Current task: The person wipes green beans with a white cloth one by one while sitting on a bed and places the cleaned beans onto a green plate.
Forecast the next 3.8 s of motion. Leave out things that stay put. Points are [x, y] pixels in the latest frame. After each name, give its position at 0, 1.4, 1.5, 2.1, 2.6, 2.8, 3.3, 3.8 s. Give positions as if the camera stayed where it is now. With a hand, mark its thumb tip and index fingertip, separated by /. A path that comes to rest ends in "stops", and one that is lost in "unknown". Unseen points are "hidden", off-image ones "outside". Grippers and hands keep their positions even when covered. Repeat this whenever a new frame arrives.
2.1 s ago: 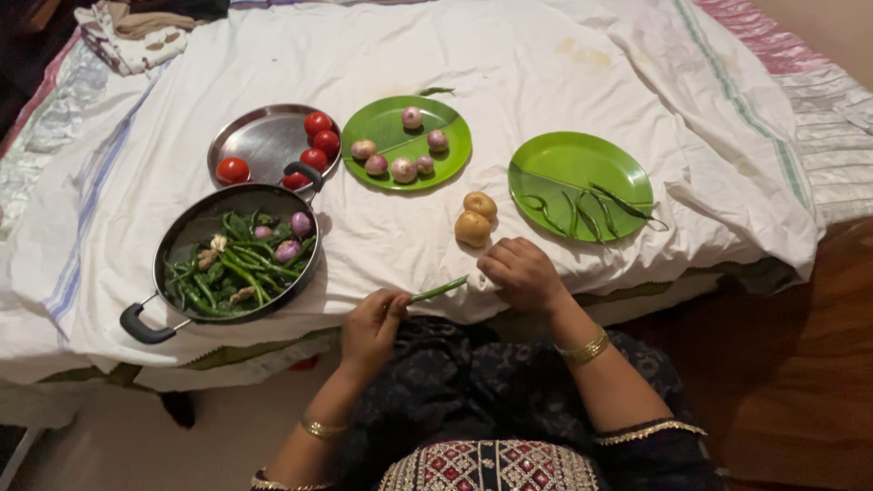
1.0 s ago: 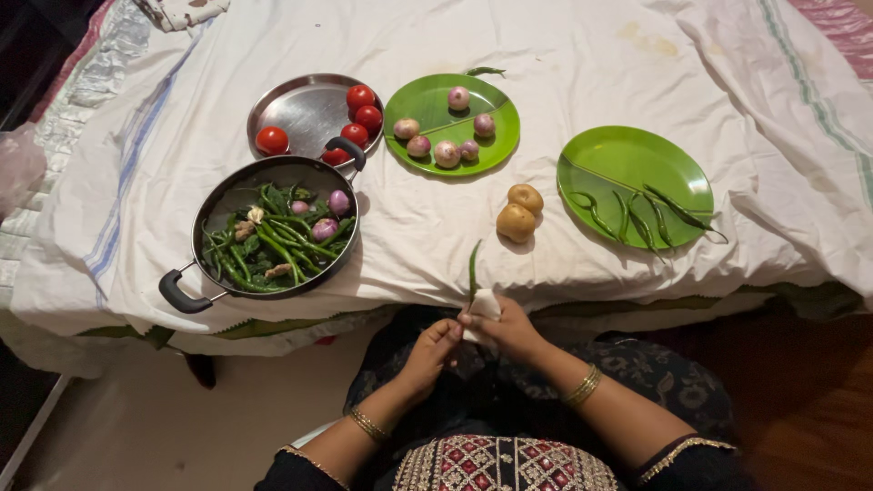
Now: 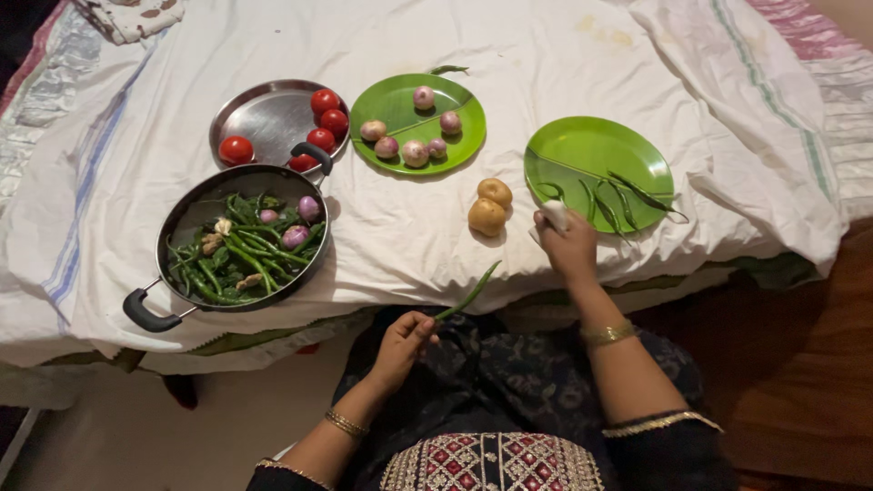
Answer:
white cloth: [552, 217] [621, 225] [626, 223] [453, 306] [457, 294] [523, 215] [578, 201] [578, 200]
curved green bean: [471, 295] [464, 295] [464, 294] [442, 279] [438, 253] [521, 173] [581, 179] [574, 181]
right hand: [537, 218]/[543, 216] [621, 231]/[637, 232] [626, 229]/[640, 230] [449, 325]/[448, 310] [454, 307]/[445, 297] [515, 228]/[513, 222] [569, 212]/[585, 214] [572, 211]/[587, 213]

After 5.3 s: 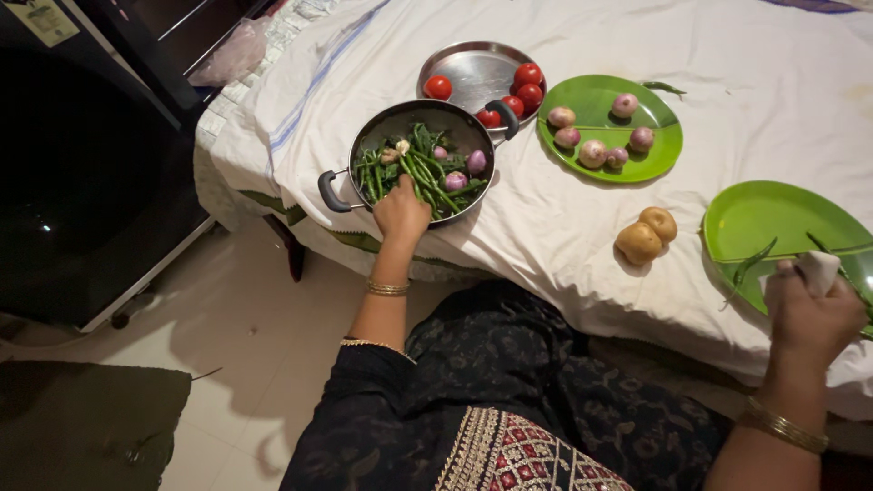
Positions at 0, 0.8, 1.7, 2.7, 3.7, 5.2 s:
white cloth: [817, 270] [666, 279] [560, 312] [694, 266] [571, 304] [640, 305]
long green bean: hidden [626, 258] hidden [560, 238] [549, 291] [592, 289]
left hand: [417, 200]/[408, 186] [601, 299]/[602, 282] [537, 298]/[542, 306] [512, 259]/[526, 272] [547, 298]/[549, 294] [556, 271]/[550, 296]
right hand: [784, 269]/[789, 272] [696, 270]/[664, 268] [569, 314]/[565, 302] [679, 272]/[685, 257] [579, 318]/[575, 295] [641, 310]/[633, 292]

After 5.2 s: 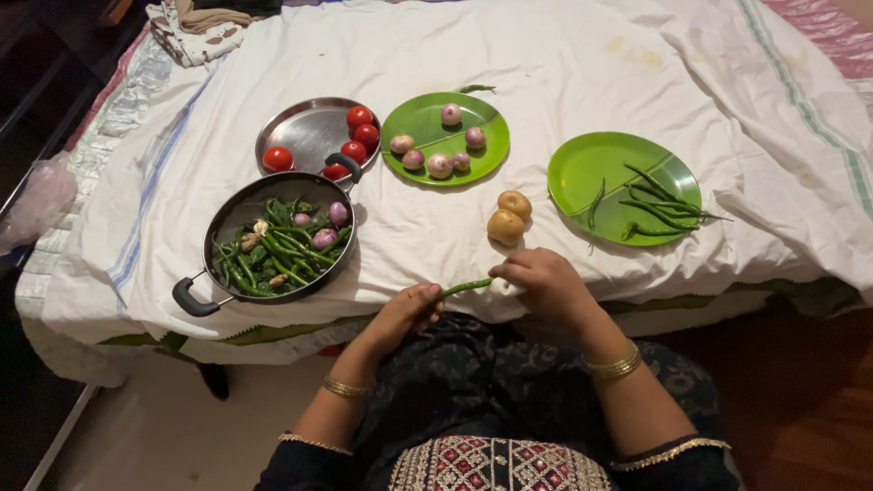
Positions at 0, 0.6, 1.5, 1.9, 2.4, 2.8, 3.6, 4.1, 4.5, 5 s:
white cloth: [505, 285] [532, 254] [508, 283] [530, 253] [461, 300] [500, 280] [471, 299] [502, 281] [547, 262] [466, 303]
long green bean: [467, 286] [468, 247] [489, 274] [470, 252] [481, 270] [504, 287] [461, 265] [486, 285] [496, 283] [499, 282]
left hand: [433, 284]/[440, 308] [423, 281]/[433, 290] [469, 317]/[465, 320] [451, 306]/[450, 314] [467, 323]/[476, 325] [470, 322]/[473, 328] [460, 319]/[467, 316] [472, 331]/[462, 337] [472, 332]/[462, 338] [462, 328]/[473, 321]
right hand: [508, 288]/[494, 277] [528, 255]/[525, 242] [490, 274]/[491, 288] [550, 234]/[530, 225] [461, 300]/[452, 306] [507, 258]/[492, 280] [457, 304]/[454, 301] [487, 275]/[482, 280] [547, 232]/[539, 243] [457, 307]/[447, 300]

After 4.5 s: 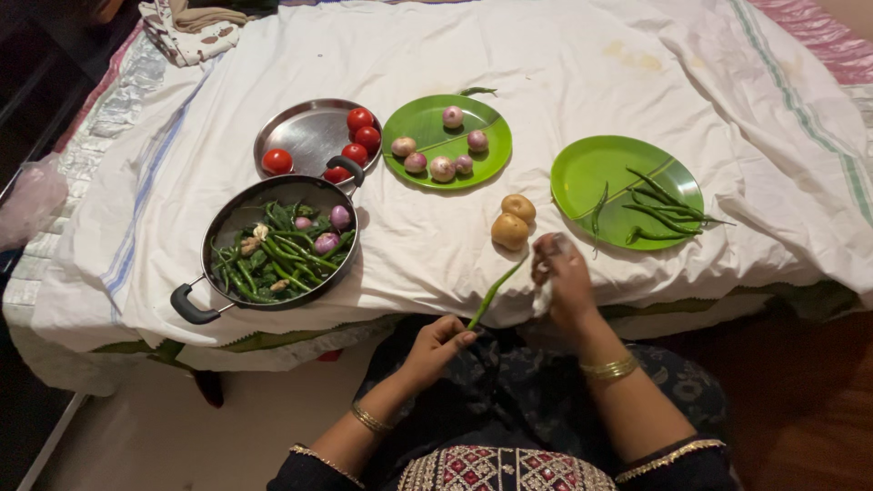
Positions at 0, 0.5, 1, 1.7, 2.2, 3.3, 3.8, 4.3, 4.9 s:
white cloth: [547, 267] [466, 309] [492, 293] [569, 264] [474, 308] [551, 270] [480, 303] [469, 317] [503, 286]
long green bean: [495, 288] [499, 288] [508, 291] [488, 289] [500, 309] [508, 300] [431, 260] [500, 273] [503, 293]
left hand: [472, 338]/[462, 344] [462, 334]/[473, 326] [470, 332]/[468, 341] [458, 325]/[464, 331] [462, 328]/[469, 333] [465, 329]/[469, 335] [443, 311]/[449, 304] [462, 328]/[465, 332] [471, 330]/[476, 320]
right hand: [547, 236]/[539, 248] [457, 314]/[447, 306] [484, 280]/[480, 301] [601, 223]/[578, 227] [456, 322]/[454, 312] [573, 228]/[552, 242] [478, 303]/[477, 281] [465, 329]/[475, 311] [487, 290]/[511, 285]

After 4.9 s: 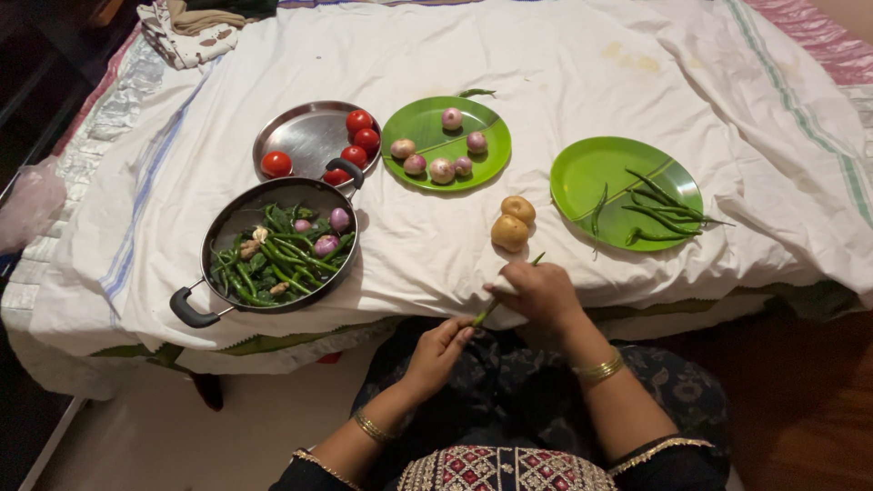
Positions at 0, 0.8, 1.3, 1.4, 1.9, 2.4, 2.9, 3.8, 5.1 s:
white cloth: [502, 286] [460, 326] [486, 300] [497, 290] [536, 263] [527, 269] [474, 301] [550, 257] [512, 282]
long green bean: [502, 293] [463, 274] [509, 278] [503, 289] [497, 297] [487, 282] [496, 286] stops
left hand: [470, 331]/[475, 320] [449, 328]/[455, 309] [468, 333]/[472, 324] [468, 335]/[475, 326] [469, 336]/[476, 329] [457, 324]/[466, 322] [466, 328]/[475, 320] [462, 325]/[469, 325] [462, 327]/[472, 334]
right hand: [487, 291]/[510, 285] [463, 327]/[442, 309] [474, 301]/[490, 294] [486, 296]/[497, 285] [513, 259]/[535, 257] [525, 257]/[527, 249] [464, 303]/[465, 309] [573, 234]/[554, 241] [498, 275]/[494, 280]

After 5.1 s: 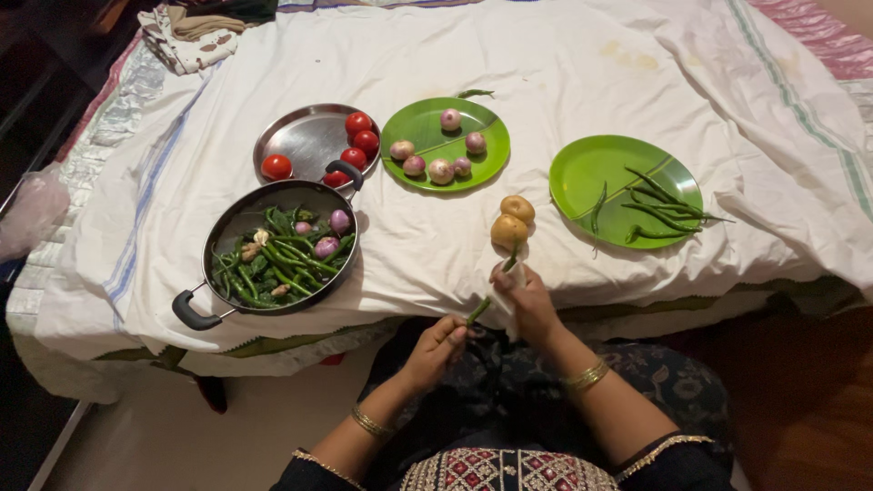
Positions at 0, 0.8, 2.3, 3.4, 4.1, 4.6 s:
white cloth: [511, 284] [501, 298] [530, 274] [506, 271] [609, 213] [612, 218]
long green bean: [495, 286] [478, 279] [496, 287] [516, 226] [611, 182] [609, 197]
left hand: [462, 330]/[472, 337] [452, 328]/[463, 331] [464, 330]/[473, 335] [452, 324]/[460, 328] [444, 322]/[453, 327] [444, 324]/[453, 328]
right hand: [497, 277]/[493, 282] [494, 279]/[493, 259] [527, 249]/[519, 251] [493, 267]/[491, 272] [598, 217]/[613, 214] [601, 224]/[615, 223]

